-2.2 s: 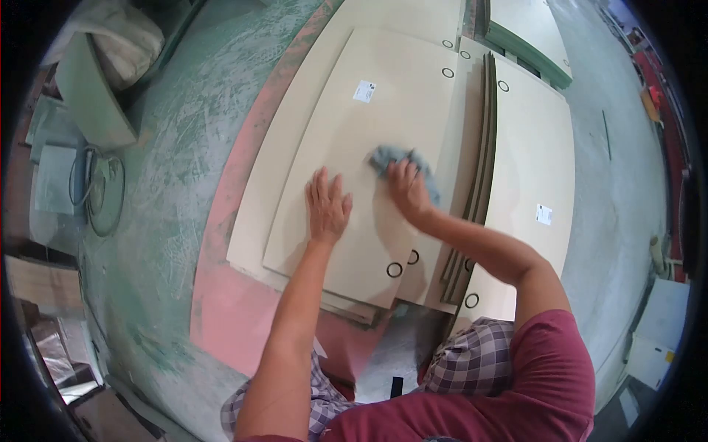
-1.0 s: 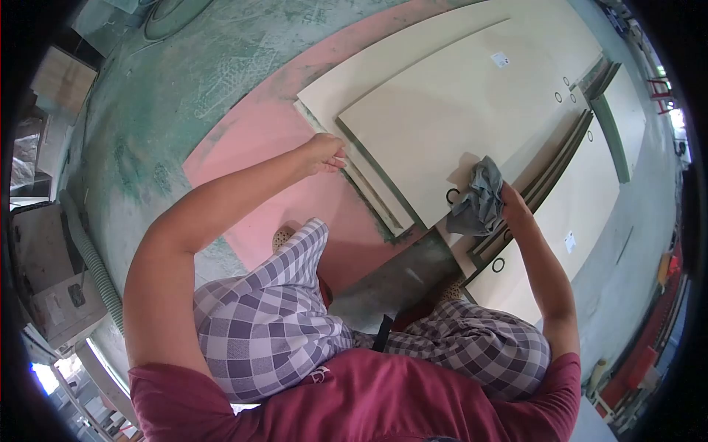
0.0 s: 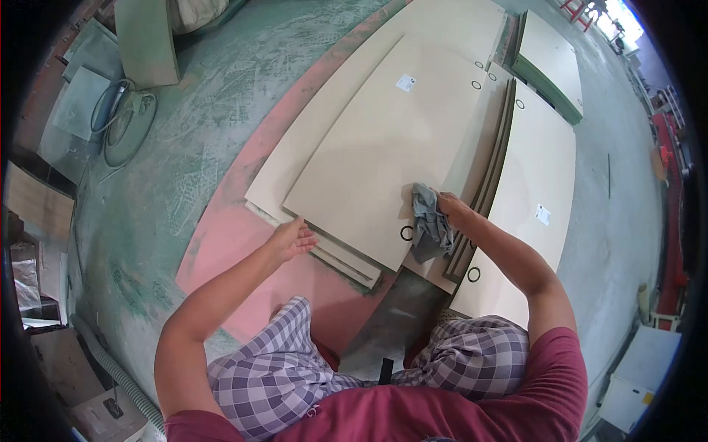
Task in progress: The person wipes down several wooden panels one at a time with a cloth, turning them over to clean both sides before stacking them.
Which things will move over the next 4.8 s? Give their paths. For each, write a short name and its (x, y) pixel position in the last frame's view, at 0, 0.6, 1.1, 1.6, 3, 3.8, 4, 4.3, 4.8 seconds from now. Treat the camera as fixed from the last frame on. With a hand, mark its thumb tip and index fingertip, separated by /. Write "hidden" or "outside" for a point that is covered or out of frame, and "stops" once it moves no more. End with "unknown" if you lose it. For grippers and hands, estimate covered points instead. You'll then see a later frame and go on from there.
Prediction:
blue-grey cloth: (429, 222) (427, 210) (427, 202) (428, 199) (317, 281) (352, 201) (391, 122) (394, 148) (382, 142)
beige wooden panel with label and two rings: (387, 141) (383, 130) (383, 127) (376, 129) (394, 124) stops
left hand: (301, 214)/(305, 225) (305, 179)/(285, 158) (302, 174)/(281, 162) (289, 167)/(274, 163) (241, 174)/(241, 174) (268, 160)/(270, 161) (299, 161)/(298, 162) (293, 183)/(293, 184) (296, 188)/(297, 188)
right hand: (428, 189)/(426, 200) (421, 172)/(430, 189) (416, 166)/(426, 179) (412, 164)/(424, 177) (306, 262)/(290, 255) (349, 178)/(332, 174) (383, 138)/(370, 130) (388, 180)/(377, 168) (388, 160)/(377, 145)

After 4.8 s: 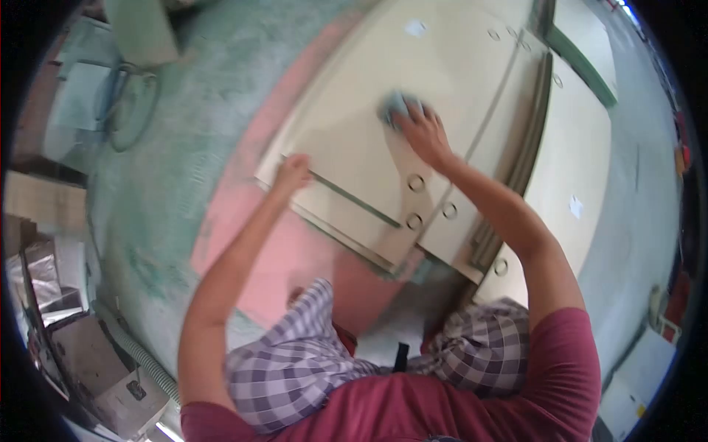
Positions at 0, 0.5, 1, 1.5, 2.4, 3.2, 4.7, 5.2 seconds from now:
blue-grey cloth: (399, 108) (469, 63) (493, 24) outside (571, 122) (539, 297) (611, 209) (629, 194)
left hand: (307, 160)/(307, 159) (383, 126)/(375, 102) (408, 100)/(397, 73) (408, 98)/(398, 71) (407, 106)/(400, 81) (515, 196)/(524, 170) (505, 298)/(529, 274) (510, 315)/(540, 289)
right hand: (406, 128)/(393, 112) (463, 75)/(458, 63) (480, 31)/(481, 23) (433, 0)/outside (570, 140)/(563, 128) (533, 319)/(534, 303) (587, 214)/(598, 198) (615, 200)/(619, 186)

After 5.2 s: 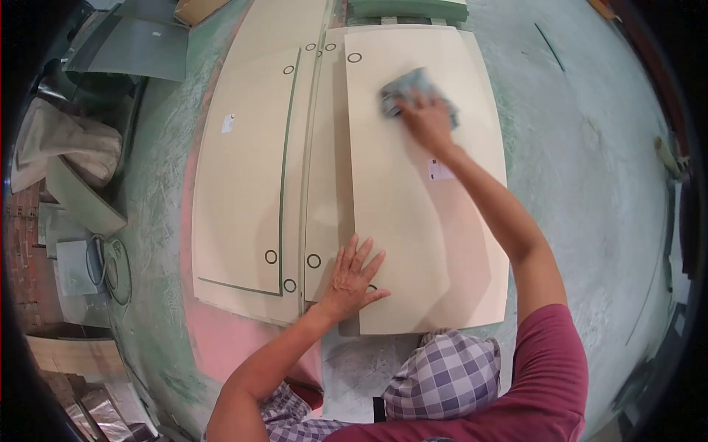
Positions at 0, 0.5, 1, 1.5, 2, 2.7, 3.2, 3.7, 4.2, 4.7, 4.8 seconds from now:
blue-grey cloth: (415, 95) (426, 42) (460, 115) (479, 302) hidden hidden hidden (464, 301) (462, 245) (451, 162) (427, 127)
beige wooden panel with label and two rings: (425, 171) (425, 171) (425, 171) (425, 171) (392, 178) (390, 177) (389, 182) (391, 176) (396, 165) stops
left hand: (384, 293)/(382, 254) (389, 309)/(386, 267) (385, 289)/(381, 250) (349, 227)/(330, 210) (353, 257)/(344, 263) (346, 272)/(344, 287) (345, 280)/(343, 296) (350, 276)/(342, 290) (357, 264)/(345, 277) (315, 219)/(314, 230) (307, 214)/(309, 226)
right hand: (407, 115)/(399, 103) (412, 49)/(412, 36) (463, 132)/(461, 118) (477, 314)/(475, 307) (476, 285)/(479, 294) (462, 293)/(465, 301) (470, 300)/(471, 306) (466, 296)/(466, 307) (474, 298)/(480, 305) (451, 158)/(457, 147) (428, 130)/(435, 121)

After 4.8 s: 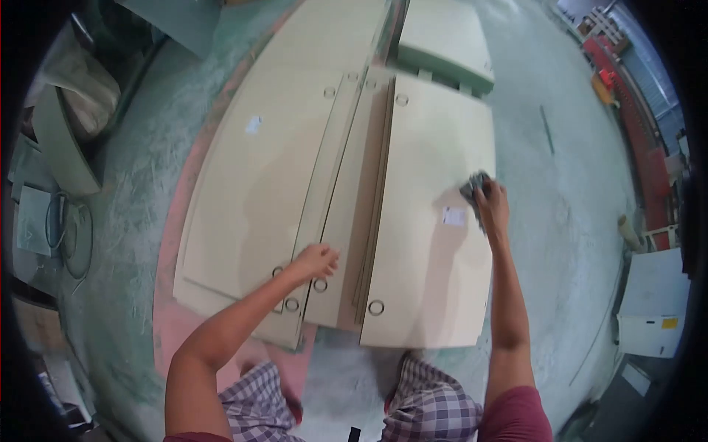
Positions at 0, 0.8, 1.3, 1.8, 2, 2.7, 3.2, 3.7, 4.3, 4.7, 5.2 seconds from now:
blue-grey cloth: (476, 191) (482, 434) hidden hidden hidden hidden (674, 286) (675, 215) (648, 145) (634, 103) (592, 56)
left hand: (338, 251)/(335, 262) (220, 440)/(223, 441) unknown
right hand: (477, 195)/(484, 186) (484, 422)/(488, 400) unknown

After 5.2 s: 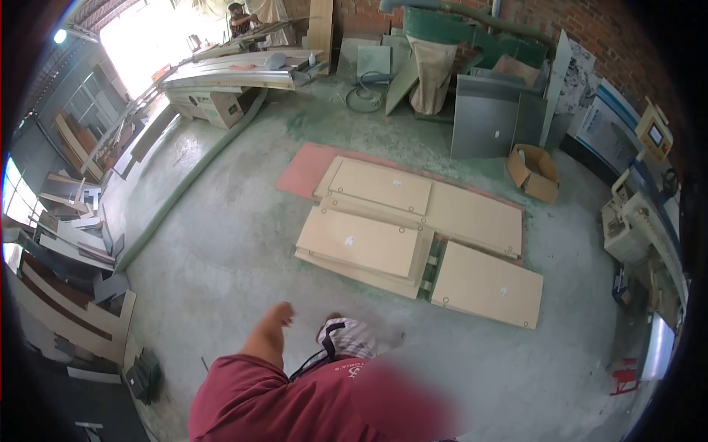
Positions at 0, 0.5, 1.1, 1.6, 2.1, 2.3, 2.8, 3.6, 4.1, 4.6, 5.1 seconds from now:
blue-grey cloth: (455, 372) (509, 378) (540, 378) (562, 377) (577, 350) (582, 323) (616, 330) (641, 281) (634, 239) (622, 224) (616, 219)
left hand: (290, 312)/(288, 314) (524, 348)/(541, 345) (462, 331)/(462, 326) (491, 373)/(480, 363) (500, 364)/(492, 361) (521, 323)/(516, 321) (533, 344)/(529, 344) (641, 275)/(635, 275) (637, 238)/(632, 238) (624, 227)/(618, 225) (616, 261)/(610, 263)
right hand: (449, 405)/(452, 404) (505, 405)/(508, 404) (528, 385)/(530, 383) (572, 373)/(571, 370) (586, 351)/(584, 347) (591, 328)/(588, 323) (624, 331)/(623, 326) (644, 277)/(643, 274) (637, 238)/(635, 235) (627, 223)/(618, 220) (603, 230)/(600, 234)

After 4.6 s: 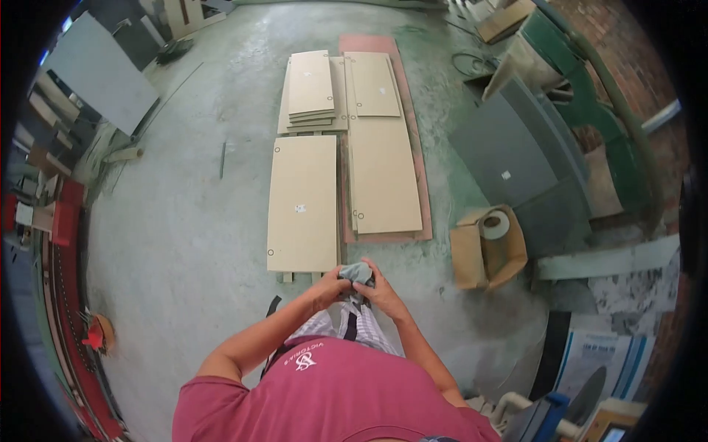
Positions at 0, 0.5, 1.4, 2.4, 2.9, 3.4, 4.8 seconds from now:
blue-grey cloth: (356, 275) (378, 274) (407, 273) (300, 256) (316, 226) (296, 198) (297, 247)
left hand: (351, 286)/(357, 271) (325, 336)/(323, 324) (335, 329)/(337, 332) (242, 265)/(241, 267) (243, 268)/(241, 269) (242, 265)/(239, 266) (247, 253)/(243, 251)
right hand: (355, 284)/(364, 261) (384, 298)/(376, 293) (400, 274)/(397, 275) (308, 252)/(303, 250) (323, 228)/(317, 227) (300, 203)/(296, 200) (307, 246)/(302, 249)

